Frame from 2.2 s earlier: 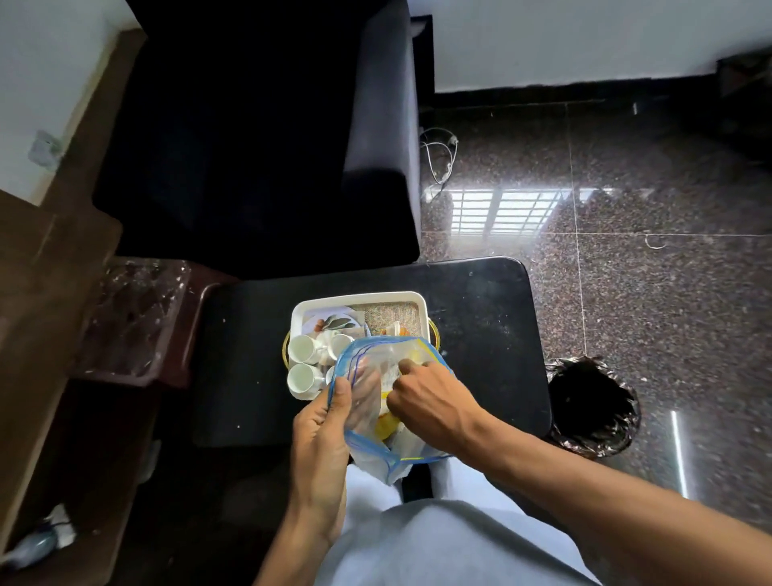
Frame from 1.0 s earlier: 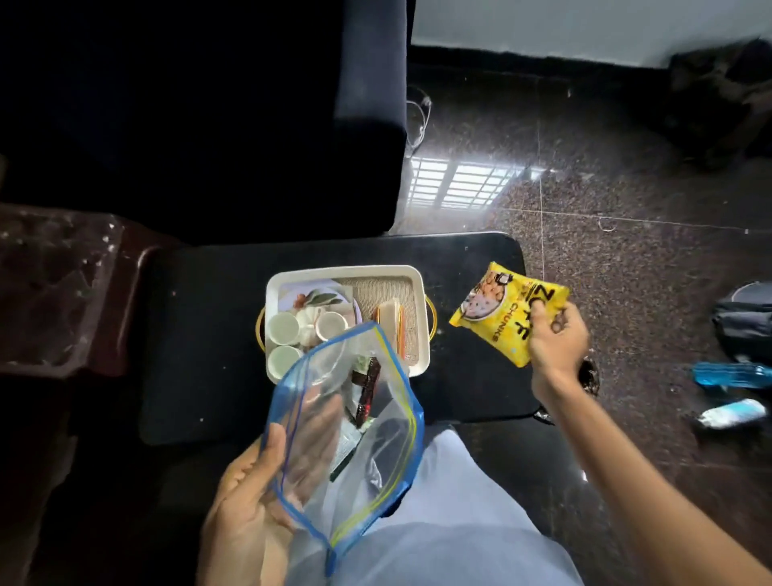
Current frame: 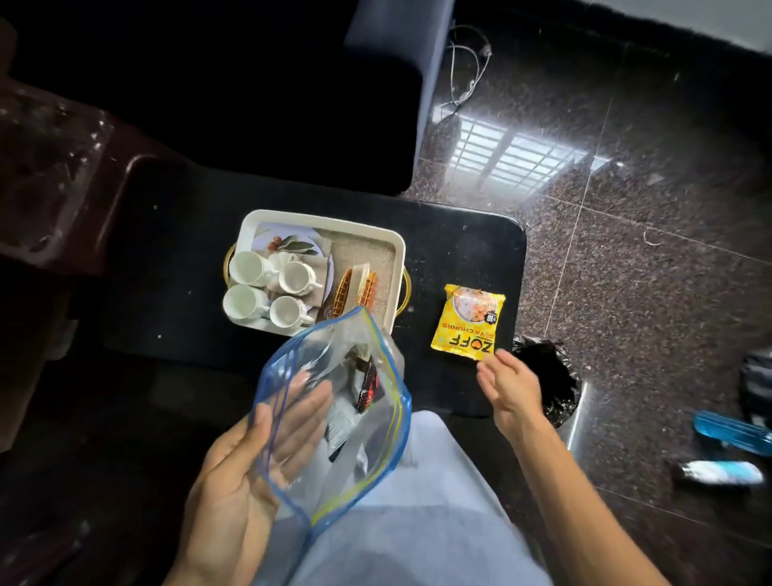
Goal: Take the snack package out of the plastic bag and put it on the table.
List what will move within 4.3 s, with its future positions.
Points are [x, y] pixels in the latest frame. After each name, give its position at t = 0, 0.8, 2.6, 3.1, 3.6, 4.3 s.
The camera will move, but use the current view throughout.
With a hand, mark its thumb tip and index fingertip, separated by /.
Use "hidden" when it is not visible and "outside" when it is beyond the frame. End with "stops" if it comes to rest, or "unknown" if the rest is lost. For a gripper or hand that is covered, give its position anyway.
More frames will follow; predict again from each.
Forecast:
clear zip bag with blue seal: [332, 423] [365, 427] hidden [315, 379] [356, 381] [304, 380]
maroon Haldiram's mixture packet: [367, 384] hidden [456, 277] stops
green snack packet: [341, 425] hidden hidden [338, 390] hidden hidden
left hand: [267, 397]/[301, 382] [308, 396]/[348, 370] unknown
right hand: [483, 357]/[490, 351] [368, 369]/[370, 372] [457, 285]/[467, 288] [444, 334]/[454, 309] [336, 395]/[313, 361] [320, 423]/[309, 417]

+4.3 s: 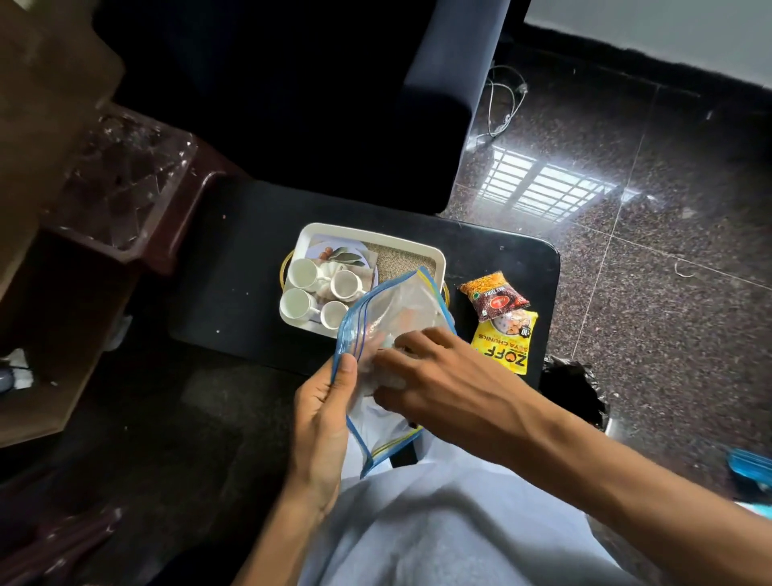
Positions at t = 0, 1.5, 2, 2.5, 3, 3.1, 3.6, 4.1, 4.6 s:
clear zip bag with blue seal: [388, 356] [354, 392] [400, 404] [329, 292] [264, 292] [258, 295] [359, 355] [591, 415] [570, 405]
left hand: [354, 353]/[386, 333] [298, 385]/[329, 360] [403, 365]/[423, 359] [314, 326]/[352, 322] [259, 296]/[278, 275] [257, 292]/[269, 271] [372, 365]/[371, 361] [526, 367]/[522, 357] [523, 378]/[522, 380]
right hand: [398, 394]/[385, 391] [470, 323]/[502, 301] [397, 391]/[411, 316] [386, 304]/[381, 294] [280, 321]/[316, 320] [278, 329]/[333, 302] [341, 388]/[376, 348] [600, 411]/[604, 423] [584, 414]/[596, 424]

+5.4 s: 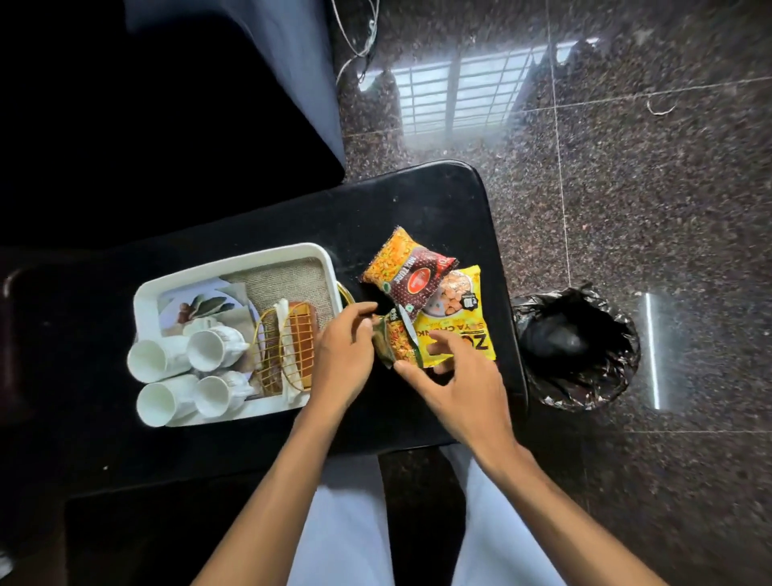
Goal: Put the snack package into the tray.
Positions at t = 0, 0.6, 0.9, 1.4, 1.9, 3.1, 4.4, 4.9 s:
maroon Haldiram's mixture packet: [409, 271] [409, 271] [409, 271] [409, 271] [409, 271] [397, 263] [222, 266] [221, 272]
green snack packet: [397, 338] [368, 329] [236, 308] [146, 274] [156, 293] [149, 294] stops
left hand: [365, 321]/[377, 304] [281, 323]/[294, 296] [195, 317]/[213, 294] [116, 281]/[119, 287] [130, 302]/[131, 299] [372, 298]/[388, 258] [189, 280]/[185, 274] [180, 288]/[178, 276]
right hand: [399, 363]/[426, 331] [357, 337]/[382, 303] [186, 288]/[223, 289] [117, 268]/[138, 254] [136, 286]/[167, 272] [394, 269]/[423, 258] [205, 275]/[225, 259] [210, 272]/[234, 256]

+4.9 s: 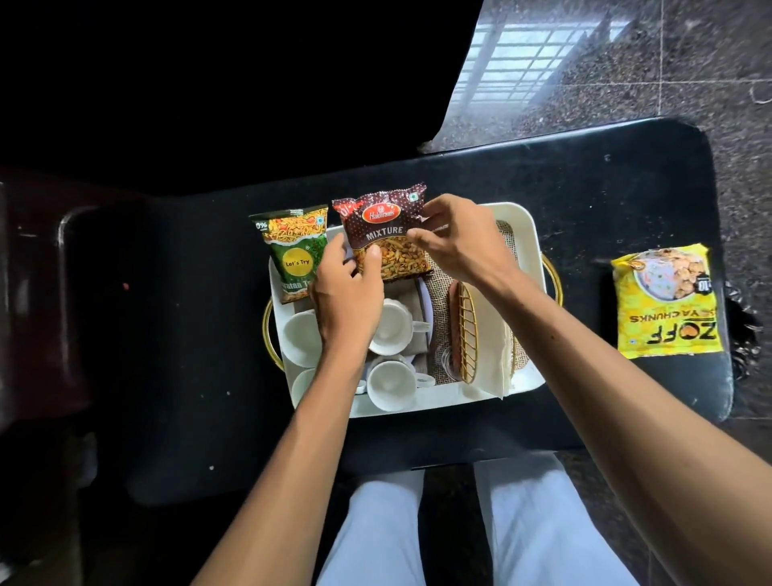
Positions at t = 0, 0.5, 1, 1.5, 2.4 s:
yellow Zoff soya chunks packet: [666, 302] [666, 302] [672, 300] [680, 290] [519, 190]
maroon Haldiram's mixture packet: [384, 232] [367, 235] stops
left hand: [372, 247]/[351, 232] [596, 259]/[593, 237] [662, 309]/[640, 283] [654, 279]/[630, 255] [497, 209]/[473, 192]
right hand: [406, 229]/[422, 212] [604, 278]/[607, 266] [681, 318]/[716, 285] [696, 290]/[702, 259] [536, 204]/[541, 191]

